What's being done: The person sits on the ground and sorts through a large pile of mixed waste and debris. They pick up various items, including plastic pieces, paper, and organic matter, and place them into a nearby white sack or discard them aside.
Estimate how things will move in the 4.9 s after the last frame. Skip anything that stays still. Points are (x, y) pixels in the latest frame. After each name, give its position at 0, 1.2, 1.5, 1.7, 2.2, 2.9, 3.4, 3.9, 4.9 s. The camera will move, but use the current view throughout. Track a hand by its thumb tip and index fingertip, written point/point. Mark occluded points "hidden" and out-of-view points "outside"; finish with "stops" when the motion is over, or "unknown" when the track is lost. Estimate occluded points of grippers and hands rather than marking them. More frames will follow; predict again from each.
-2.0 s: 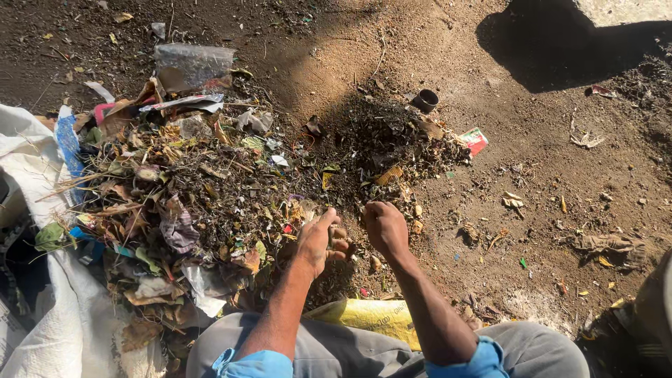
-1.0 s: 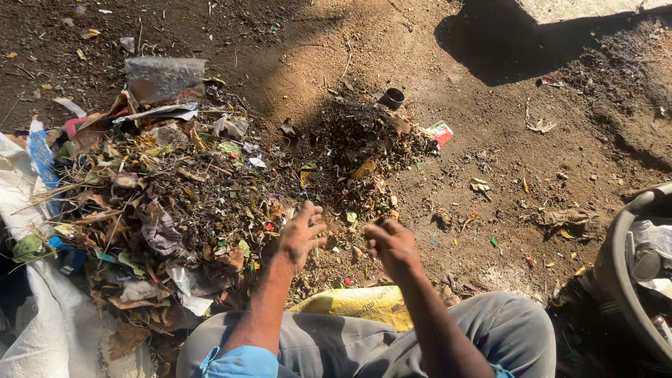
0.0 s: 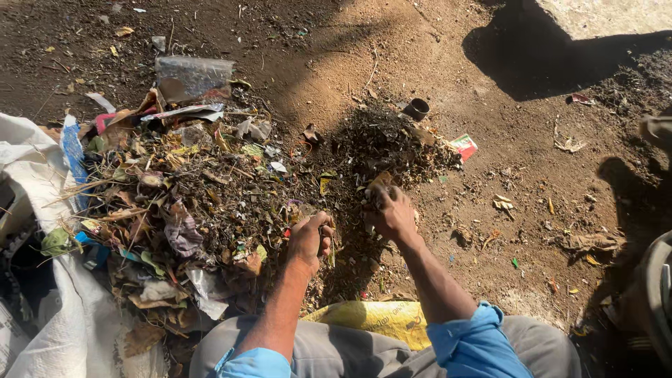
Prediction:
tan rectangular card piece: (379, 181) (365, 199) stops
left hand: (323, 211)/(328, 220) (323, 213)/(324, 221) (321, 213)/(325, 222) (321, 213)/(324, 220) (323, 214)/(326, 220) (351, 245)/(349, 238) (340, 243)/(337, 241) (343, 253)/(341, 249) (342, 240)/(342, 237)
right hand: (366, 208)/(375, 183) (403, 231)/(408, 217) (341, 261)/(341, 259) (388, 237)/(391, 226) (383, 248)/(382, 232) (357, 236)/(354, 236) (350, 242)/(348, 236) (354, 258)/(349, 253) (362, 246)/(357, 241)

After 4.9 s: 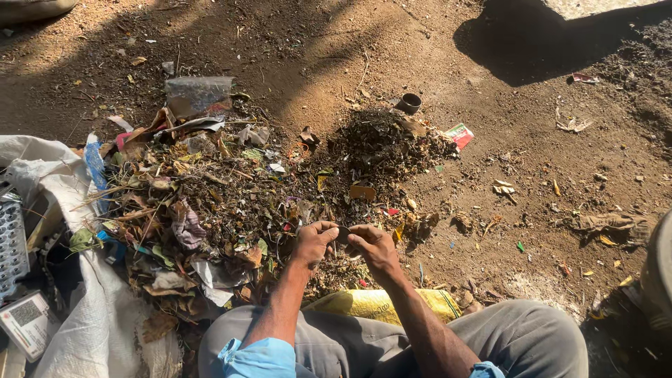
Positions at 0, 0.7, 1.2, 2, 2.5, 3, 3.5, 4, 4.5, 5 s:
tan rectangular card piece: (362, 192) (362, 192) (362, 192) (362, 192) (351, 186) (332, 210) stops
small dark metal scrap: (342, 232) (225, 232) hidden hidden hidden hidden hidden hidden hidden hidden
left hand: (337, 230)/(338, 228) (228, 238)/(225, 231) (48, 270)/(30, 265) (309, 216)/(305, 210) (312, 211)/(307, 206) (314, 211)/(309, 207) (313, 213)/(310, 208) (322, 211)/(320, 209) stops
right hand: (352, 234)/(348, 229) (389, 223)/(390, 211) (371, 239)/(375, 225) (339, 234)/(348, 213) (357, 203)/(359, 182) (366, 215)/(362, 206) (357, 229)/(357, 224) (353, 233)/(354, 229) (369, 217)/(369, 203) (351, 226)/(351, 220)

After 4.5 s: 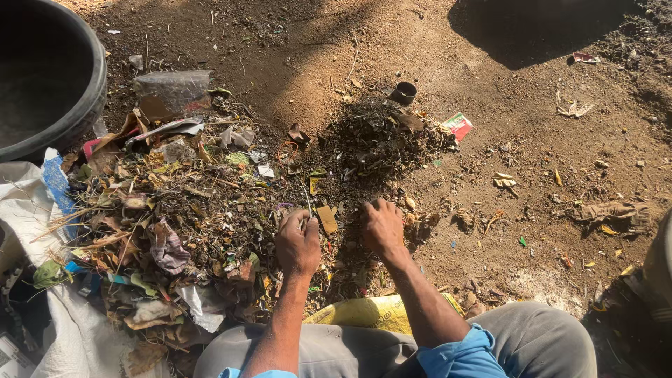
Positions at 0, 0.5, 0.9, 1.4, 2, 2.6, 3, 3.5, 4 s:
handful of small grey metal scraps: hidden hidden hidden hidden (400, 217) (387, 224) (339, 252) (312, 244) (256, 235)
left hand: (312, 218)/(307, 213) (312, 218)/(309, 214) (312, 217)/(310, 215) (304, 216)/(307, 215) (314, 236)/(314, 232) (293, 208)/(302, 212) (337, 226)/(332, 230) (304, 220)/(320, 227) (248, 213)/(251, 208)
right hand: (364, 218)/(363, 203) (346, 230)/(345, 223) (349, 231)/(336, 219) (364, 226)/(362, 220) (407, 203)/(404, 198) (384, 210)/(389, 212) (345, 233)/(337, 233) (362, 210)/(357, 213) (361, 240)/(351, 230)

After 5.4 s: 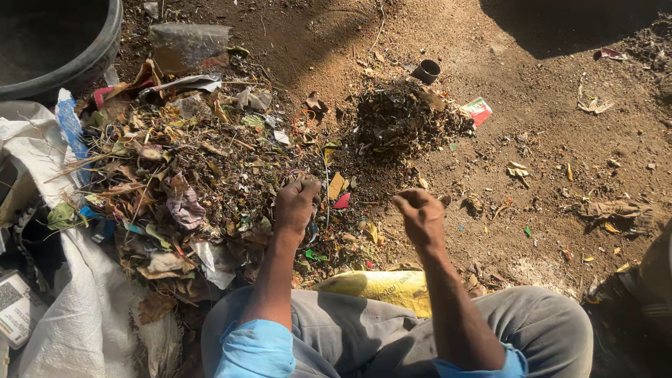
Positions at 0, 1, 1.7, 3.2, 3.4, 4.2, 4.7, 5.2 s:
left hand: (318, 183)/(319, 192) (339, 190)/(340, 201) (337, 189)/(339, 199) (336, 190)/(338, 200) (335, 189)/(336, 197) stops
right hand: (398, 199)/(398, 197) (451, 209)/(445, 204) (417, 208)/(417, 200) (411, 169)/(410, 170) (448, 171)/(444, 168) (343, 223)/(358, 201) (403, 176)/(405, 173) (417, 174)/(416, 172)

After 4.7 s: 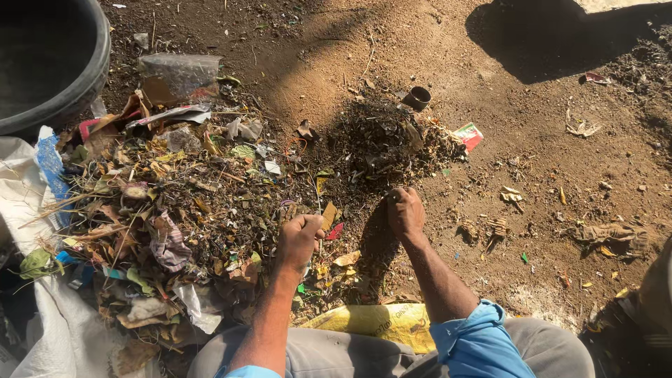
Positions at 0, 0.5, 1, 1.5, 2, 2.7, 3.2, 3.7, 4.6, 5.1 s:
clear plastic shard: hidden hidden hidden hidden (424, 189) (618, 220) hidden hidden hidden hidden
right hand: (392, 197)/(394, 193) (406, 196)/(405, 194) (495, 187)/(487, 189) (360, 175)/(366, 158) (428, 193)/(424, 187) (609, 244)/(571, 231) (382, 202)/(379, 195) (384, 224)/(382, 210) (385, 219)/(386, 223) (381, 217)/(383, 214)

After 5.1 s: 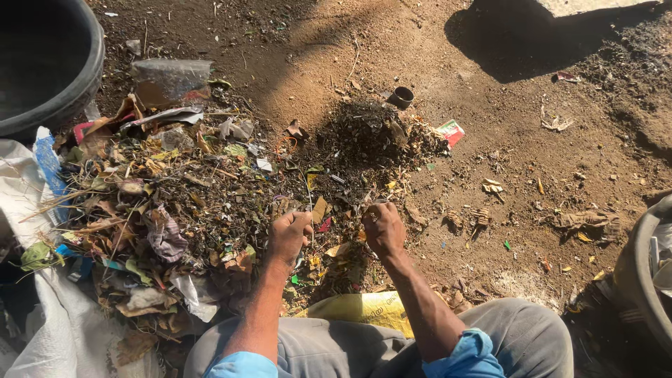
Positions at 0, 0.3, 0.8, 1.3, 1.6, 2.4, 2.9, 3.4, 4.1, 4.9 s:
handful of small grey metal scraps: hidden hidden hidden (310, 235) (306, 235) (296, 234) (286, 227) (290, 228) (297, 230) hidden
left hand: (310, 213)/(311, 223) (310, 213)/(311, 219) (314, 214)/(316, 221) (307, 207)/(324, 224) (304, 212)/(308, 223) (283, 206)/(307, 219) (275, 205)/(282, 218) (266, 202)/(273, 217) (285, 205)/(300, 219) (298, 208)/(296, 211)
right hand: (368, 213)/(370, 211) (550, 204)/(534, 192) (405, 219)/(399, 215) (370, 214)/(364, 210) (381, 208)/(375, 205) (354, 217)/(355, 209) (316, 269)/(305, 250) (314, 264)/(312, 259) (333, 221)/(327, 213) (387, 212)/(386, 203)

